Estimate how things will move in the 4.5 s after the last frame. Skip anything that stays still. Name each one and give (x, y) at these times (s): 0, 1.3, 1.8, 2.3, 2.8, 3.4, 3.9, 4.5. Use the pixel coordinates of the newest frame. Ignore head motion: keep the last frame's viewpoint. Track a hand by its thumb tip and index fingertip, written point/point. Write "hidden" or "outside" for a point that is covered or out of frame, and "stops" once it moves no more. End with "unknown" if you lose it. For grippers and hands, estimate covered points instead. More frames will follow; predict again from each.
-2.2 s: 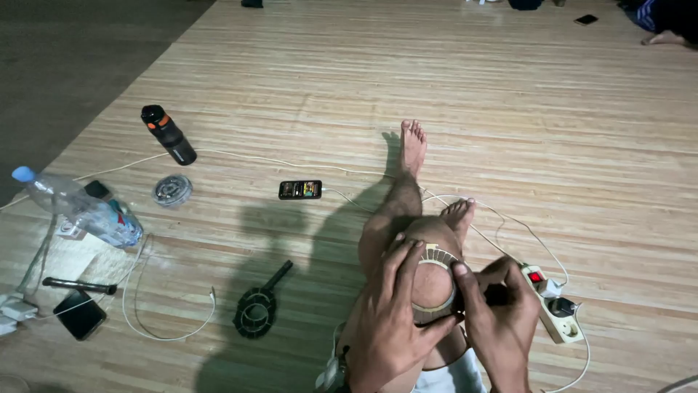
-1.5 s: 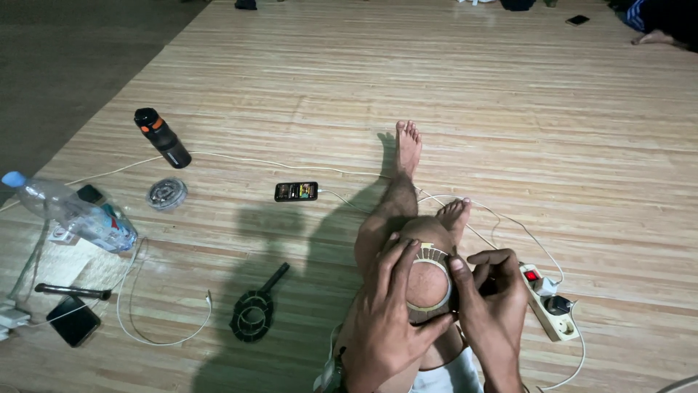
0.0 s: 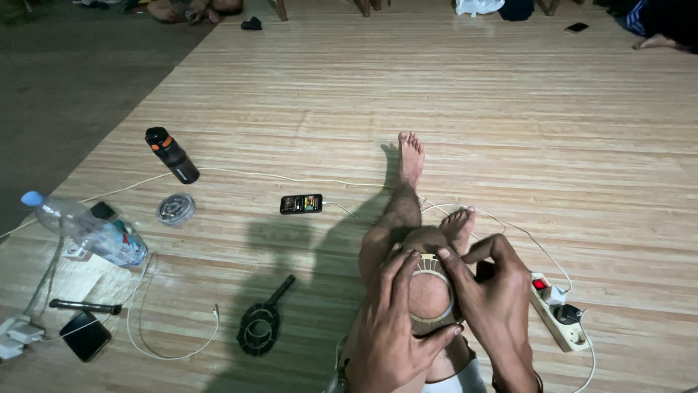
small piece of brown sandpaper: hidden hidden hidden hidden hidden hidden (476, 239) (504, 305)
right hand: (445, 255)/(469, 269) (448, 257)/(477, 285) (454, 250)/(474, 273) (449, 220)/(470, 239) (475, 265)/(498, 282) (470, 244)/(495, 260) (453, 214)/(479, 234) (508, 292)/(502, 288)

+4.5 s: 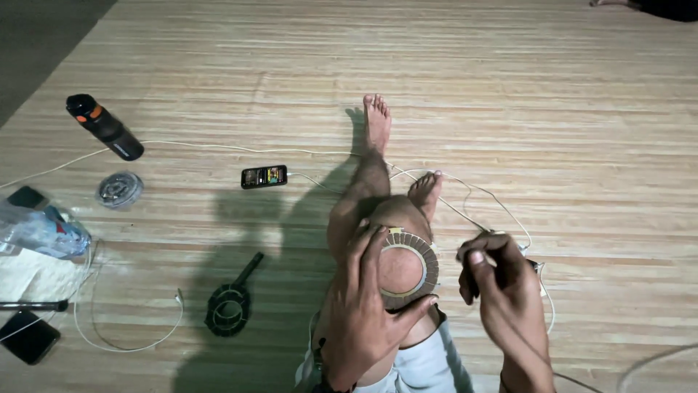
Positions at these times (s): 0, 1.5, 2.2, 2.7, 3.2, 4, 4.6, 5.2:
small piece of brown sandpaper: (471, 269) (440, 278) (446, 268) (447, 285) (479, 299) (451, 295) (444, 279) (443, 253)
left hand: (437, 301)/(381, 227) (429, 292)/(384, 230) (425, 293)/(383, 230) (434, 297)/(379, 229) (434, 293)/(366, 232) (435, 297)/(373, 228) (426, 300)/(372, 233) (432, 301)/(377, 232)
right hand: (474, 256)/(468, 252) (434, 277)/(441, 283) (428, 266)/(443, 275) (451, 283)/(458, 280) (463, 299)/(478, 307) (461, 293)/(457, 285) (437, 279)/(449, 283) (440, 253)/(455, 274)

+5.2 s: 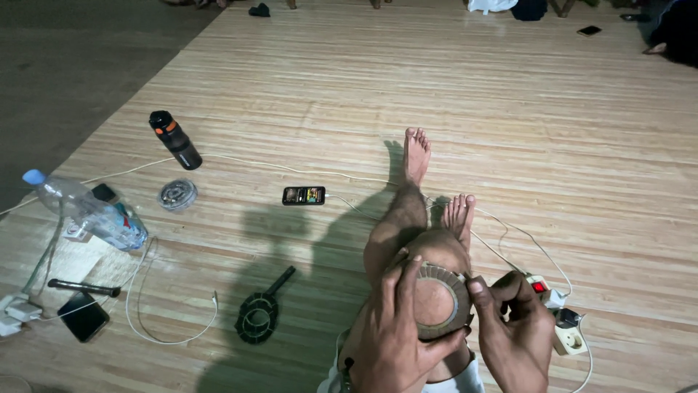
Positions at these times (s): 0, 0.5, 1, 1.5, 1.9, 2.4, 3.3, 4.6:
small piece of brown sandpaper: (480, 287) (474, 312) (471, 293) (468, 299) (463, 278) (463, 284) (458, 277) (463, 279)
left hand: (465, 335)/(417, 257) (464, 335)/(422, 258) (458, 335)/(415, 256) stops
right hand: (477, 287)/(491, 311) (474, 311)/(488, 338) (462, 290)/(475, 309) (465, 300)/(475, 308) (457, 279)/(476, 294) (459, 283)/(479, 297) (448, 274)/(468, 281) (453, 276)/(472, 285)

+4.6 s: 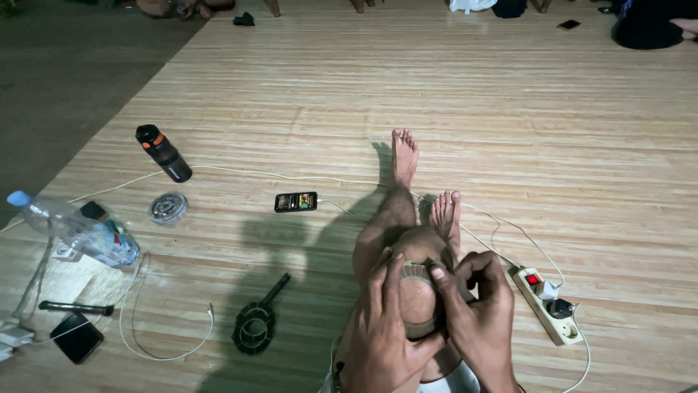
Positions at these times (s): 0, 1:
ring-shaped clutch friction plate: (416, 300) (382, 351)
left hand: (444, 334)/(398, 256) (433, 385)/(354, 304)
right hand: (438, 272)/(457, 279) (440, 317)/(418, 292)

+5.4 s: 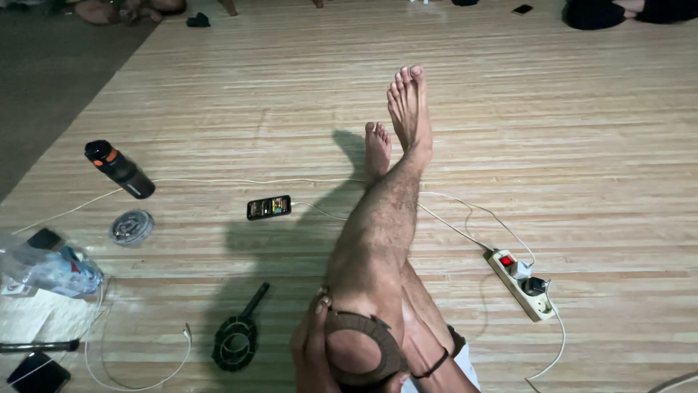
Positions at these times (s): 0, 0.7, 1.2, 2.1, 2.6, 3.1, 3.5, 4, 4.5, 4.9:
ring-shaped clutch friction plate: (360, 349) (379, 303) (384, 296) (371, 298) (409, 346) (392, 330) (351, 345) (318, 316) (301, 347) (300, 362)
small piece of brown sandpaper: hidden (442, 292) (437, 302) (417, 282) (463, 311) (434, 300) (413, 326) (389, 314) (369, 339) (367, 330)
left hand: (363, 338)/(326, 307) (421, 326)/(350, 264) (419, 318)/(359, 259) (405, 320)/(351, 267) (391, 362)/(382, 353) (374, 340)/(386, 336) (346, 322)/(344, 316) (328, 282)/(316, 273) (310, 304)/(290, 301) (329, 355)/(290, 316)
right hand: (396, 371)/(373, 359) (438, 308)/(440, 284) (423, 296)/(430, 307) (399, 276)/(413, 284) (433, 312)/(458, 303) (406, 302)/(424, 294) (390, 340)/(406, 317) (374, 319)/(374, 304) (356, 342)/(374, 338) (350, 339)/(357, 320)

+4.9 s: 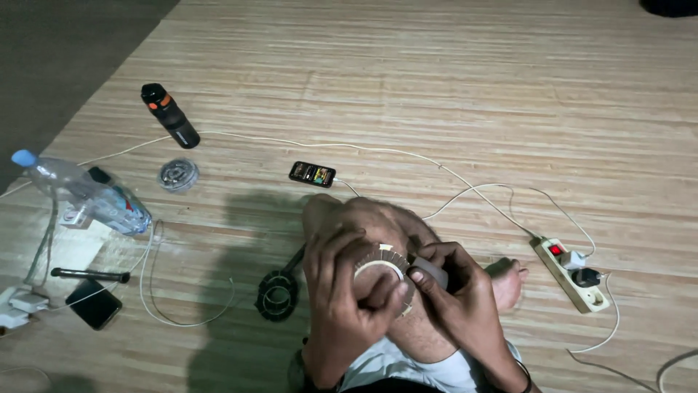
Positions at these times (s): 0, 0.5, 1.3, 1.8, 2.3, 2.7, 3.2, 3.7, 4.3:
ring-shaped clutch friction plate: (377, 284) (381, 279) (386, 274) (388, 275) (384, 274) (380, 272) (387, 273) (393, 271) (397, 271)
small piece of brown sandpaper: (430, 273) (432, 263) (443, 273) (434, 269) (422, 267) (419, 255) (413, 241) (438, 266) (445, 276)
left hand: (404, 282)/(371, 243) (416, 290)/(376, 236) (421, 298)/(366, 240) (425, 292)/(365, 242) (419, 293)/(360, 238) (417, 293)/(355, 238) (423, 295)/(366, 238) (428, 293)/(371, 236) (428, 297)/(379, 232)
right hand: (413, 279)/(420, 263) (425, 265)/(423, 259) (431, 270)/(440, 263) (420, 270)/(434, 273) (412, 268)/(429, 272) (408, 254)/(420, 251) (398, 240)/(418, 232) (434, 266)/(437, 269) (437, 276)/(437, 275)

